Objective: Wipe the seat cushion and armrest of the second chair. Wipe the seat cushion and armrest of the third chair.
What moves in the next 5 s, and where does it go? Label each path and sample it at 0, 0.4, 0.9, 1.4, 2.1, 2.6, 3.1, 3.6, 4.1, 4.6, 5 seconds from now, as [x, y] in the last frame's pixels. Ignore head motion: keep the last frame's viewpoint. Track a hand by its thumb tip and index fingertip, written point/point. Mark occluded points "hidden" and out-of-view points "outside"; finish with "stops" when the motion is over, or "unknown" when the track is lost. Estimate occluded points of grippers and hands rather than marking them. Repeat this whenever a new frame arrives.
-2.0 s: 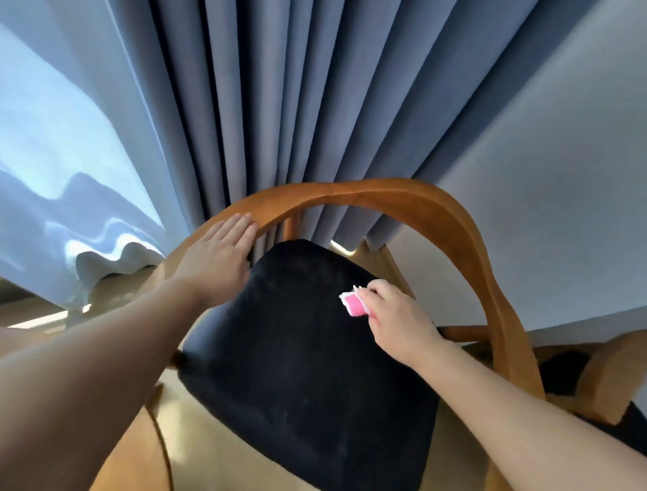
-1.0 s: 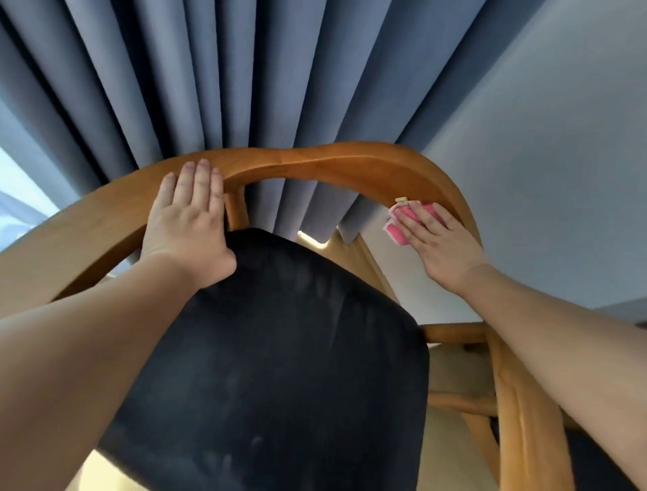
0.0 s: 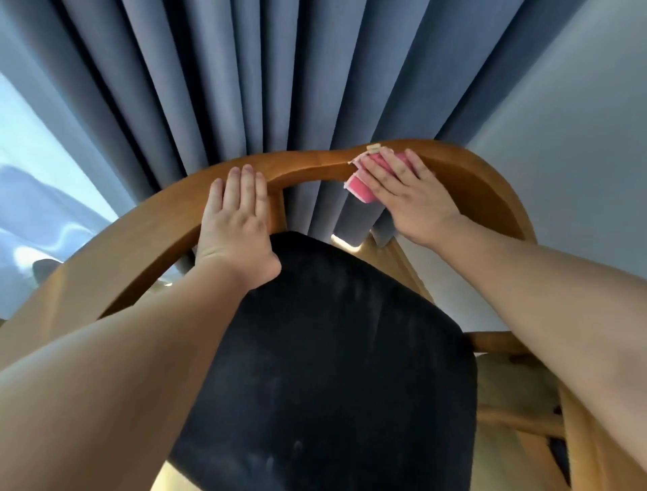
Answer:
pink cleaning cloth: [374, 174] [424, 202] [521, 293] [534, 289] hidden hidden hidden hidden outside outside outside
left hand: [275, 240]/[259, 166] [274, 242]/[259, 167] [268, 246]/[260, 168] [384, 228]/[396, 179] unknown
right hand: [393, 204]/[361, 162] [433, 227]/[406, 194] [526, 321]/[495, 284] [576, 322]/[540, 248] unknown

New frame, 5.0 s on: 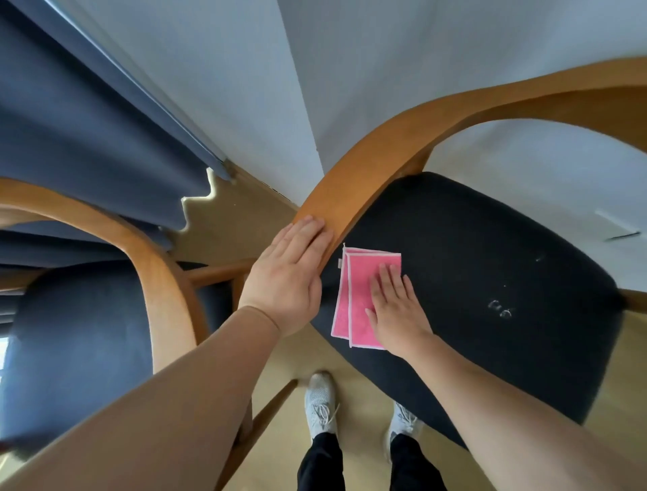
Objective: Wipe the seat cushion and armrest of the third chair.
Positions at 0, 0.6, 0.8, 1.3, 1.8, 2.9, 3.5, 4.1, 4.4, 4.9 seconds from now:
pink cleaning cloth: [368, 298] [353, 286] [348, 307] [351, 303] [348, 312] [387, 313] [384, 313] [401, 215] [420, 276] [423, 259]
left hand: [315, 266]/[327, 232] [311, 260]/[326, 231] [313, 261]/[327, 231] [311, 260]/[327, 231] [314, 260]/[326, 231] [308, 264]/[325, 230] [367, 207]/[384, 175] stops
right hand: [366, 302]/[376, 267] [324, 292]/[331, 250] [321, 316]/[324, 280] [327, 302]/[332, 266] [327, 323]/[329, 286] [370, 303]/[382, 275] [369, 307]/[378, 279] [385, 204]/[393, 183] [406, 261]/[424, 236] [410, 246]/[425, 221]

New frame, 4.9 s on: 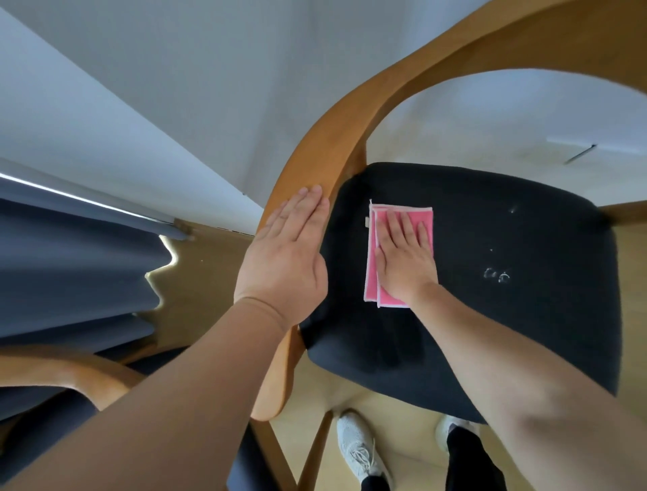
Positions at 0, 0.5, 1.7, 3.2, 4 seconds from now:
pink cleaning cloth: [399, 254] [397, 203] [413, 335] [429, 352] [450, 372]
left hand: [316, 241]/[322, 197] [312, 240]/[320, 198] [317, 238]/[323, 195] [316, 235]/[321, 188] [385, 340]/[407, 298]
right hand: [382, 246]/[387, 216] [376, 190]/[380, 164] [397, 323]/[411, 294] [412, 349]/[427, 321] [434, 367]/[448, 334]

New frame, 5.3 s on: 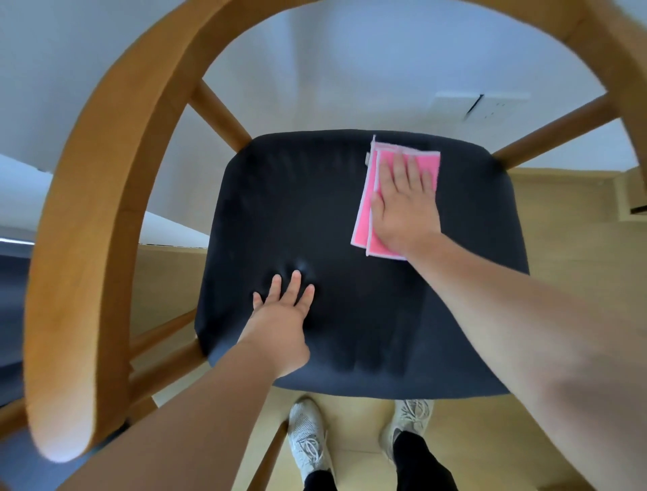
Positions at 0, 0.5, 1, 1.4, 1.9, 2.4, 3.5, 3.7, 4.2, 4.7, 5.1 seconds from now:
pink cleaning cloth: [397, 199] [415, 352] [428, 344] [443, 220] [442, 178] [484, 308] [478, 209] [486, 272] [483, 351] [352, 350] [249, 332]
left hand: [291, 336]/[309, 280] [291, 335]/[309, 280] [328, 331]/[359, 283] [335, 330]/[359, 283] [334, 330]/[357, 283] [332, 329]/[357, 282] [334, 331]/[356, 282] [332, 328]/[357, 281] [284, 416]/[301, 361] [216, 455]/[239, 401] [184, 446]/[208, 403]
right hand: [378, 190]/[388, 157] [394, 351]/[406, 313] [412, 333]/[427, 297] [426, 201]/[445, 170] [434, 155]/[445, 135] [474, 293]/[503, 267] [476, 184]/[501, 164] [489, 247]/[516, 227] [468, 341]/[492, 312] [331, 354]/[343, 313] [225, 334]/[220, 294]

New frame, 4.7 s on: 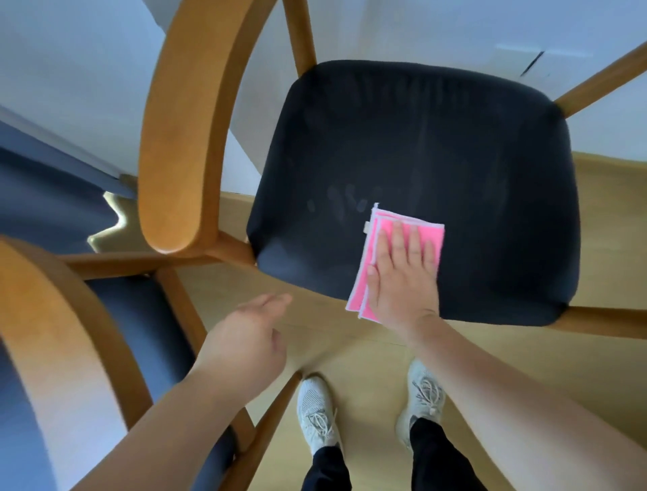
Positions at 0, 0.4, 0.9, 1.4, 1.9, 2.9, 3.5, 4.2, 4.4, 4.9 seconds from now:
pink cleaning cloth: [396, 266] [301, 237] [469, 231] [540, 263] hidden [115, 160] [140, 200] [184, 49] outside outside
left hand: [272, 323]/[293, 284] [247, 305]/[267, 279] [271, 308]/[291, 289] [295, 374]/[320, 266] unknown
right hand: [377, 265]/[389, 234] [280, 232]/[276, 199] [459, 214]/[466, 188] [561, 185]/[530, 219] unknown

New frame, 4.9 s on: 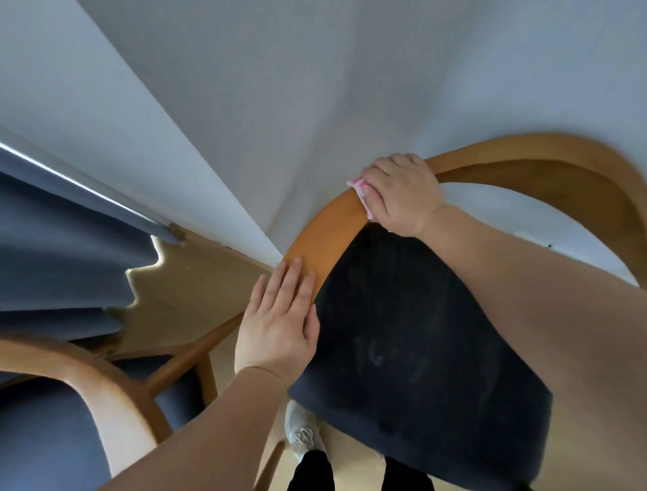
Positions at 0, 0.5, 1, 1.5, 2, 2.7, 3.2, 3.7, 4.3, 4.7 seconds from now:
pink cleaning cloth: [368, 194] [426, 173] [476, 160] [504, 154] [551, 155] [613, 196] [641, 252] outside outside outside
left hand: [312, 302]/[305, 270] [314, 299]/[306, 271] [313, 300]/[305, 273] [446, 201]/[464, 138] [450, 216]/[467, 143] [539, 209]/[604, 150] [547, 223]/[626, 159] [546, 226]/[623, 162] [569, 231]/[637, 169] [628, 324]/outside
right hand: [366, 183]/[372, 179] [421, 160]/[436, 152] [470, 152]/[493, 136] [502, 147]/[523, 138] [551, 147]/[564, 133] [603, 193]/[638, 169] [633, 254]/outside outside outside outside

